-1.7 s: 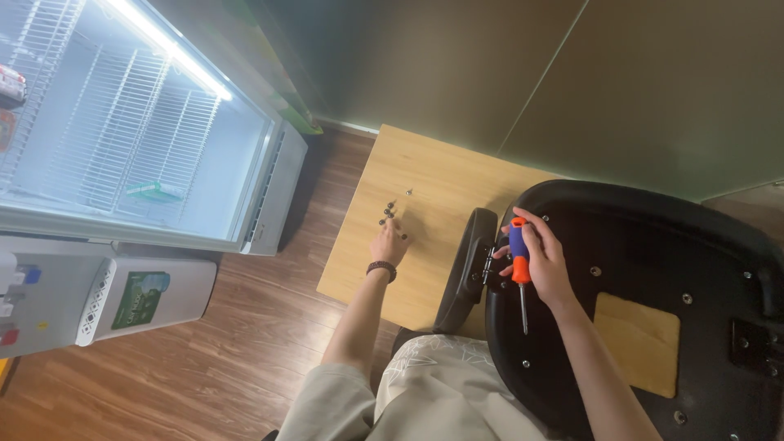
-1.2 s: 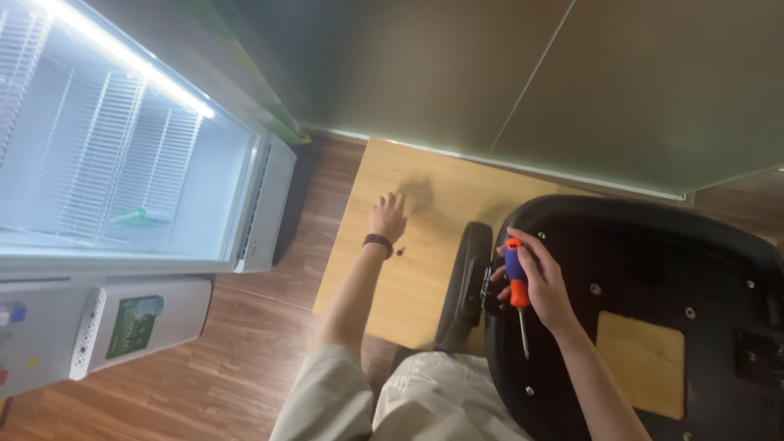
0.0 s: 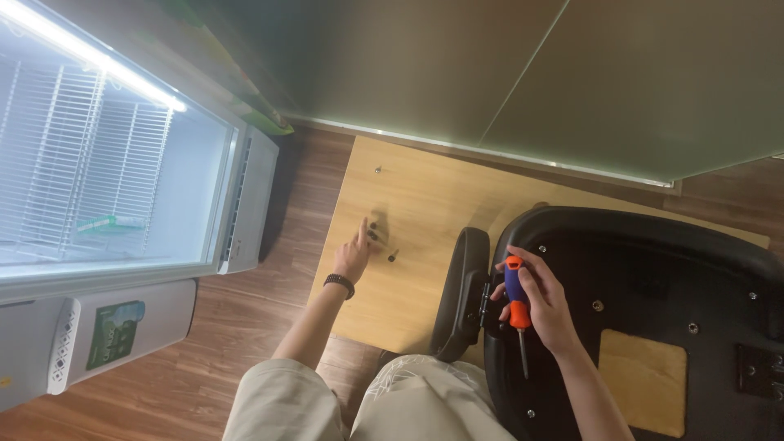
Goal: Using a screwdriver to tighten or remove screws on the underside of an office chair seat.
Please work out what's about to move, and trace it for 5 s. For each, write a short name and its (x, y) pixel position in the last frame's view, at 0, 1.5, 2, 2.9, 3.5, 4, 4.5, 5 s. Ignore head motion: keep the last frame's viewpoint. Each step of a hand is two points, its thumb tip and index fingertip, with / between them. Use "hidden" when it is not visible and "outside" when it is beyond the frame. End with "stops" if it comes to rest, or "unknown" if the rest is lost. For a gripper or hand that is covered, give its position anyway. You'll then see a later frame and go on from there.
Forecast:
orange and blue screwdriver: (518, 306) (522, 285) (511, 274) (517, 314) (482, 353) (487, 360) (489, 354) (488, 348)
left hand: (373, 247)/(362, 216) (401, 238)/(390, 227) (414, 239)/(417, 238) (457, 299)/(462, 281) (458, 294)/(467, 285) stops
right hand: (523, 270)/(508, 249) (551, 259)/(547, 242) (547, 257)/(553, 240) (540, 297)/(553, 279) (475, 341)/(489, 331) (486, 350)/(495, 342) (503, 330)/(498, 327) (509, 326)/(492, 323)

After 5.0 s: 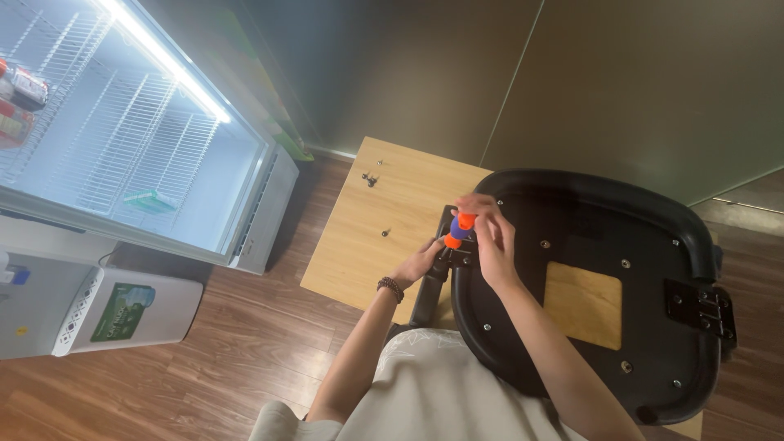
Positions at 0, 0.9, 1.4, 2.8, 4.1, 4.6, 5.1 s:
right hand: (474, 215)/(461, 212) (468, 220)/(465, 206) (475, 217)/(469, 207) (478, 214)/(464, 203) (471, 217)/(464, 205) (470, 214)/(463, 203) (484, 210)/(470, 199)

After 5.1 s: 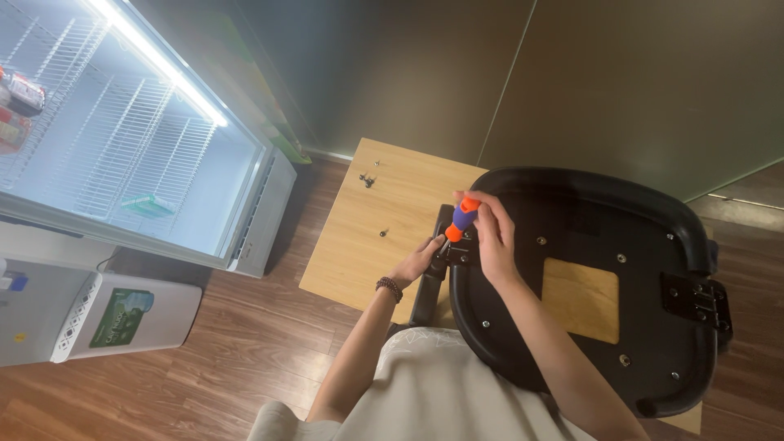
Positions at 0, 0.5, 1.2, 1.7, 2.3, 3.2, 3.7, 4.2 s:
right hand: (480, 207)/(466, 196) (467, 210)/(463, 195) (464, 216)/(464, 204) (476, 205)/(465, 197) (466, 214)/(460, 197) (466, 219)/(465, 205) (482, 207)/(462, 201) (458, 229)/(462, 215)

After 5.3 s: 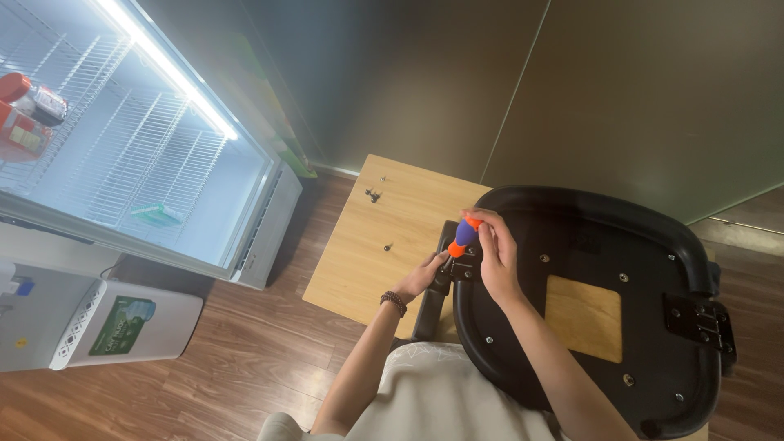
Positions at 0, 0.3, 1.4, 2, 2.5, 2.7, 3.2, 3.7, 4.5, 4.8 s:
right hand: (480, 226)/(469, 217) (464, 238)/(465, 228) (459, 242)/(460, 228) (459, 242)/(460, 227) (469, 234)/(455, 224) (456, 248)/(460, 234) (472, 235)/(466, 221) (468, 237)/(468, 218) (469, 234)/(461, 221) (457, 251)/(463, 231)

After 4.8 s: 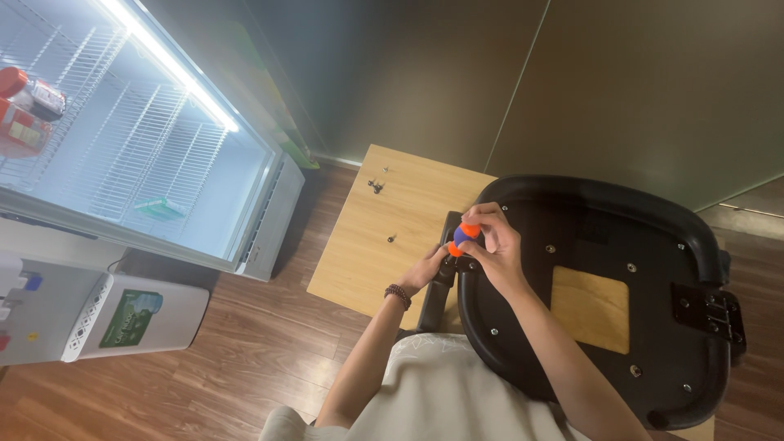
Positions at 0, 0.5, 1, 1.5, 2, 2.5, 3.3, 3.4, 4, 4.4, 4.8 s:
orange and blue screwdriver: (458, 243) (461, 242) (461, 240) (462, 238) (460, 237) (460, 235) (471, 226) (476, 225) (493, 245) (484, 260) (486, 261)
small black screw: hidden hidden hidden hidden hidden hidden (453, 256) (451, 256) (452, 249) (410, 227) (386, 214)
left hand: (446, 247)/(453, 245) (446, 245)/(454, 246) (446, 246)/(453, 247) (447, 245)/(455, 251) (447, 245)/(454, 248) (449, 245)/(455, 249) (450, 264)/(450, 254) (451, 264)/(449, 253) (452, 252)/(446, 246) (396, 226)/(396, 225) (387, 215)/(383, 215)
right hand: (459, 244)/(465, 224) (465, 235)/(464, 225) (472, 227)/(467, 221) (481, 223)/(466, 208) (468, 228)/(465, 206) (468, 230)/(466, 203) (490, 215)/(485, 193) (502, 211)/(499, 188) (503, 207)/(488, 200) (482, 223)/(468, 221) (483, 228)/(469, 225)

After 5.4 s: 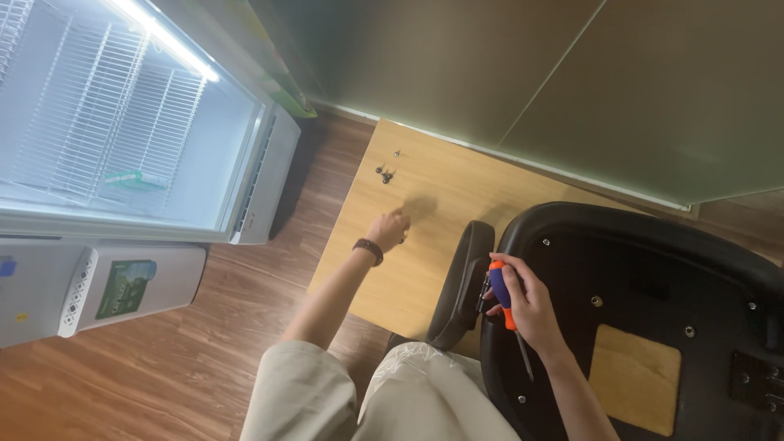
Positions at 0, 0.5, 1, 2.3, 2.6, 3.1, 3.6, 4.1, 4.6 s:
small black screw: hidden hidden hidden hidden (420, 197) (443, 200) (440, 197) hidden hidden
left hand: (403, 229)/(406, 227) (402, 231)/(412, 229) (411, 181)/(412, 181) (414, 197)/(401, 180) (414, 206)/(401, 188) (438, 221)/(430, 200) (445, 203)/(441, 190) (408, 187)/(404, 176) (409, 186)/(392, 169)

